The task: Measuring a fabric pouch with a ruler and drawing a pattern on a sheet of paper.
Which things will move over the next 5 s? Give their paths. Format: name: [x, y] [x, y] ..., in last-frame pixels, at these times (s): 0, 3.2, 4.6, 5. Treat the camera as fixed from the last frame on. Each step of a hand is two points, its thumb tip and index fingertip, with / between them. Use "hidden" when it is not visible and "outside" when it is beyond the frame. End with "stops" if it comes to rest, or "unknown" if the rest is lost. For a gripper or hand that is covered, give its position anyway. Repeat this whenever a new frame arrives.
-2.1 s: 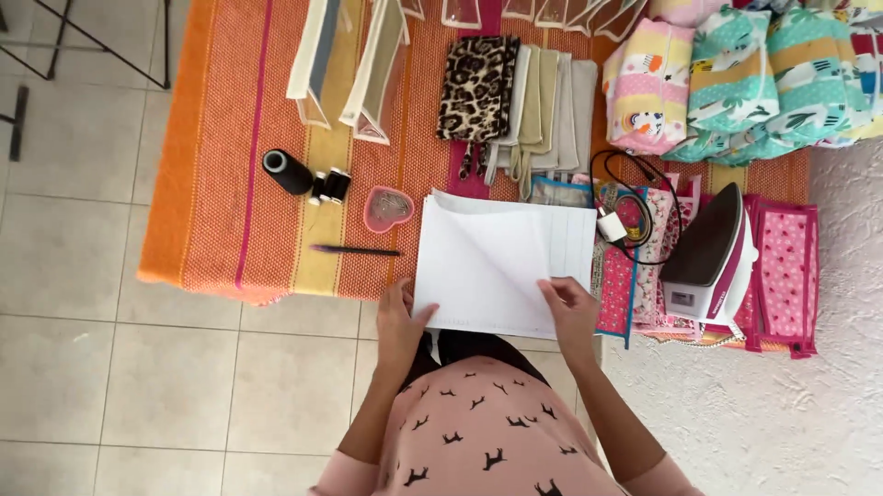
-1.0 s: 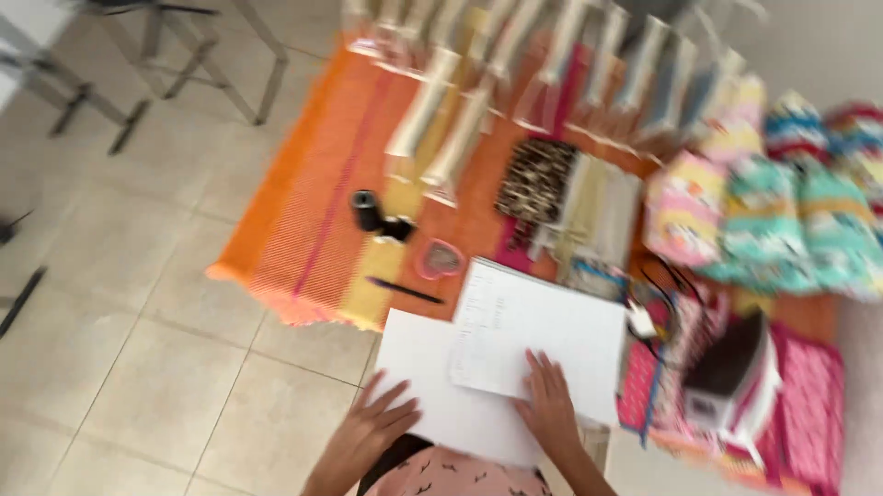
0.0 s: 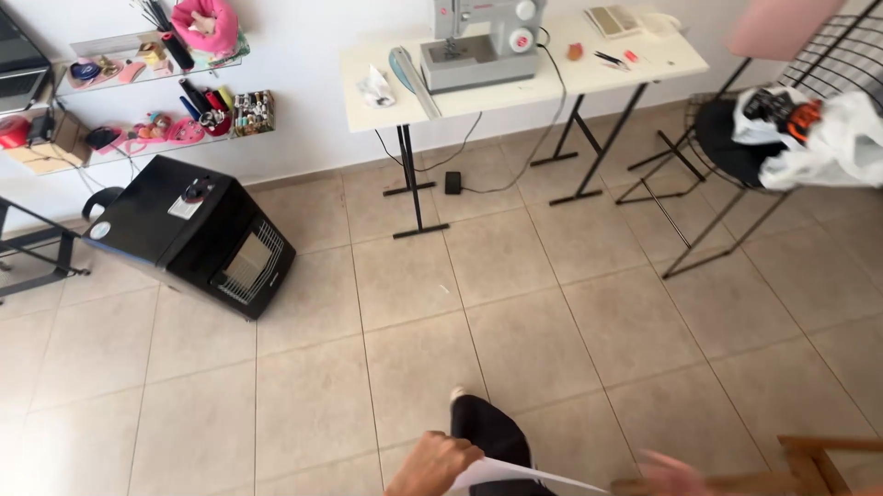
blank white sheet of paper: [517, 474] outside outside hidden
left hand: [464, 454]/[470, 455] outside unknown

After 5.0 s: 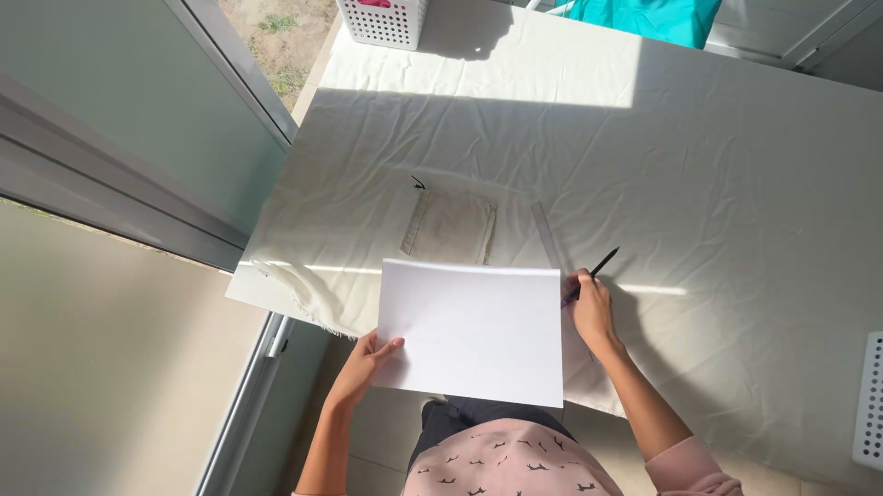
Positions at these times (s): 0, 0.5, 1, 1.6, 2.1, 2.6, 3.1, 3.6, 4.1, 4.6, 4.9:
blank white sheet of paper: [470, 332] [491, 295] stops
black pen with purple end: [592, 274] [617, 283] [591, 296] [513, 280] [506, 280] [521, 288] [519, 288] [521, 290] [628, 299] [608, 309] [580, 308]
clear plastic ruler: [557, 265] [584, 255] [555, 261] [482, 264] [480, 268] [479, 273] [479, 276] [480, 278] [588, 256] [580, 279] [552, 292]
beige fabric pouch: [450, 226] [449, 226] [426, 155] [446, 265] [446, 265] [446, 265] [446, 265] [446, 265] [448, 270] [450, 267] [435, 242]
left hand: [402, 341]/[403, 344] [446, 222]/[448, 197] [416, 162]/[418, 160] [395, 256]/[407, 246] [402, 267]/[412, 258] [401, 272]/[412, 262] [399, 272]/[411, 263] [398, 271]/[410, 263] [422, 291]/[408, 262] [424, 269]/[414, 236] [400, 238]/[393, 218]
right hand: [567, 292]/[571, 279] [576, 280]/[594, 277] [553, 285]/[570, 269] [487, 283]/[481, 276] [482, 280]/[475, 274] [497, 291]/[493, 287] [496, 289]/[492, 284] [498, 294]/[499, 292] [596, 285]/[605, 289] [582, 301]/[595, 293] [537, 307]/[580, 289]

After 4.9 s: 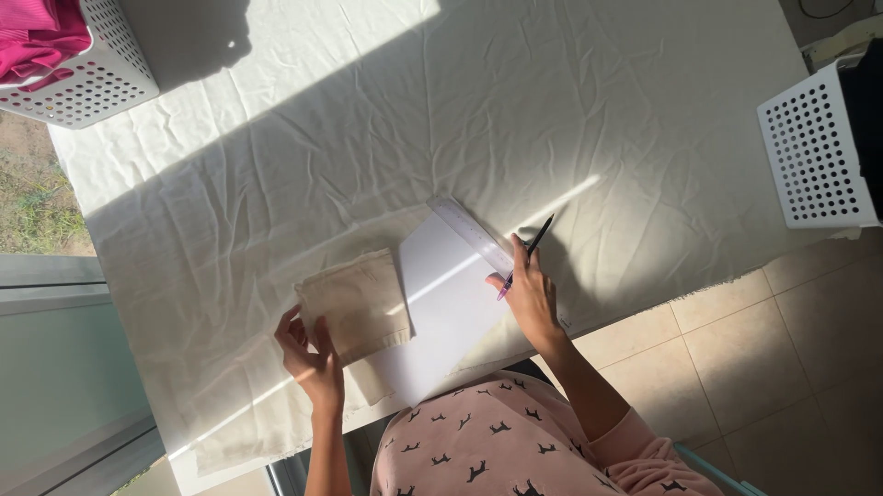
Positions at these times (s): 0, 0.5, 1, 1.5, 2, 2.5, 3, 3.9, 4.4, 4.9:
blank white sheet of paper: [435, 300] [443, 320] outside outside outside outside stops
black pen with purple end: [527, 255] [537, 292] outside outside outside outside outside outside outside outside
clear plastic ruler: [494, 256] [514, 286] outside outside outside outside outside outside outside outside
beige fabric pouch: [355, 306] [299, 315] hidden hidden hidden hidden hidden hidden hidden hidden
left hand: [318, 322]/[295, 308] [368, 311]/[336, 280] [657, 438]/[679, 399] outside outside outside outside outside outside outside
right hand: [489, 279]/[516, 237] [516, 301]/[527, 297] outside outside outside outside outside outside outside outside

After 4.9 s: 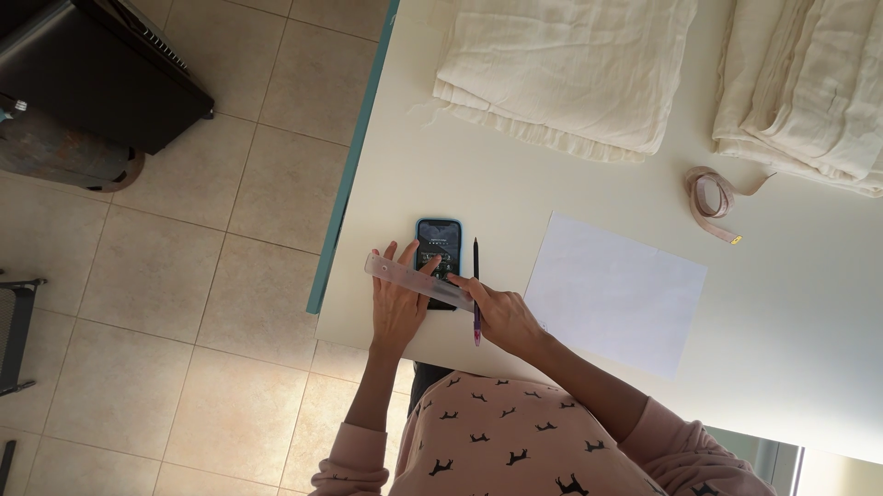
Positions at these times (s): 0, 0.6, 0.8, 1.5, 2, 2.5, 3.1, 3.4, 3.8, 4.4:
black pen with purple end: [476, 291] [558, 272] [563, 284] [470, 286] [479, 301] [476, 298] [479, 300] [480, 300] [475, 302] [470, 299]
clear plastic ruler: [455, 296] [534, 261] [540, 275] [453, 299] [461, 318] [458, 315] [461, 317] [460, 317] [458, 318] [452, 313]
left hand: [430, 276]/[442, 255] [439, 291]/[409, 252] [447, 310]/[409, 262] [445, 308]/[412, 264] [423, 279]/[424, 252] [432, 282]/[440, 260] [433, 281]/[439, 257] [430, 278]/[434, 253] [427, 277]/[429, 255] [432, 278]/[438, 256]
right hand: [476, 302]/[455, 283] [557, 287]/[546, 272] [561, 293]/[553, 284] [468, 291]/[462, 290] [476, 310]/[465, 300] [472, 305]/[463, 296] [472, 308]/[469, 305] [472, 306]/[471, 307] [471, 307]/[467, 305] [467, 307]/[461, 301]

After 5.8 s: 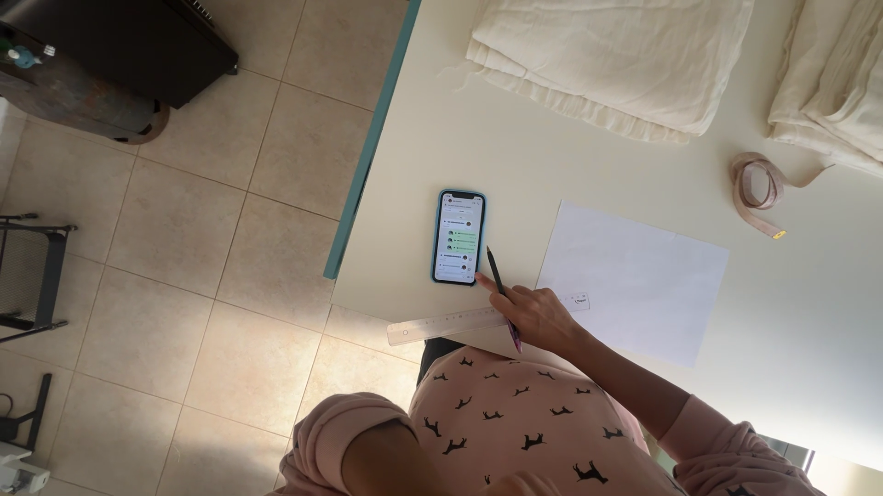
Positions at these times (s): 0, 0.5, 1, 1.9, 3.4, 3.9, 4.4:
black pen with purple end: [504, 298] [503, 298] [674, 294] [689, 277] [659, 293] stops
clear plastic ruler: [488, 317] [485, 319] [644, 272] [629, 244] [623, 255] stops
right hand: [503, 303]/[500, 300] [501, 301]/[506, 304] [617, 298]/[656, 280] [646, 273]/[667, 252] [621, 294]/[646, 272] [620, 293]/[645, 272] [629, 288]/[650, 271]

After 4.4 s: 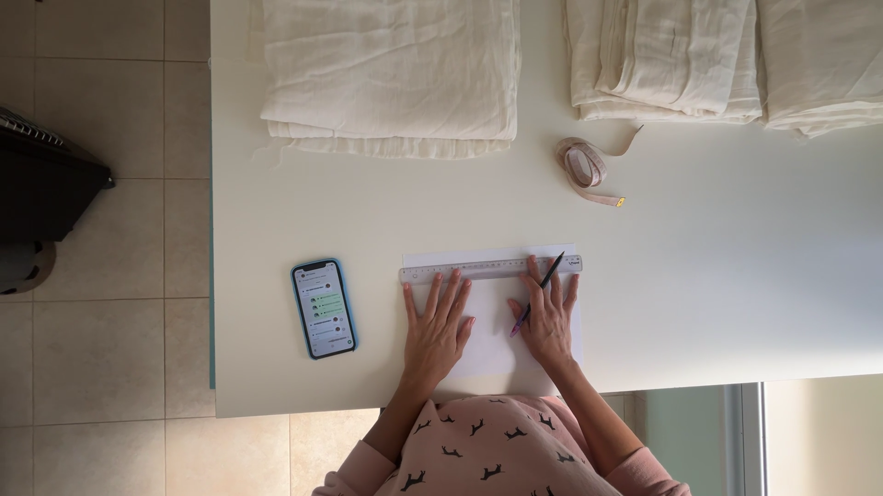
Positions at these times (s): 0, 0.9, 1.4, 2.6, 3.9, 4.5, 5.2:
black pen with purple end: [538, 293] [555, 300] [542, 293] [545, 295] [604, 313] [600, 316] [589, 322]
right hand: [509, 300]/[522, 278] [519, 302]/[536, 279] [514, 299]/[525, 274] [517, 298]/[528, 280] [590, 295]/[590, 292] [590, 297]/[585, 291] [573, 293]/[574, 280]

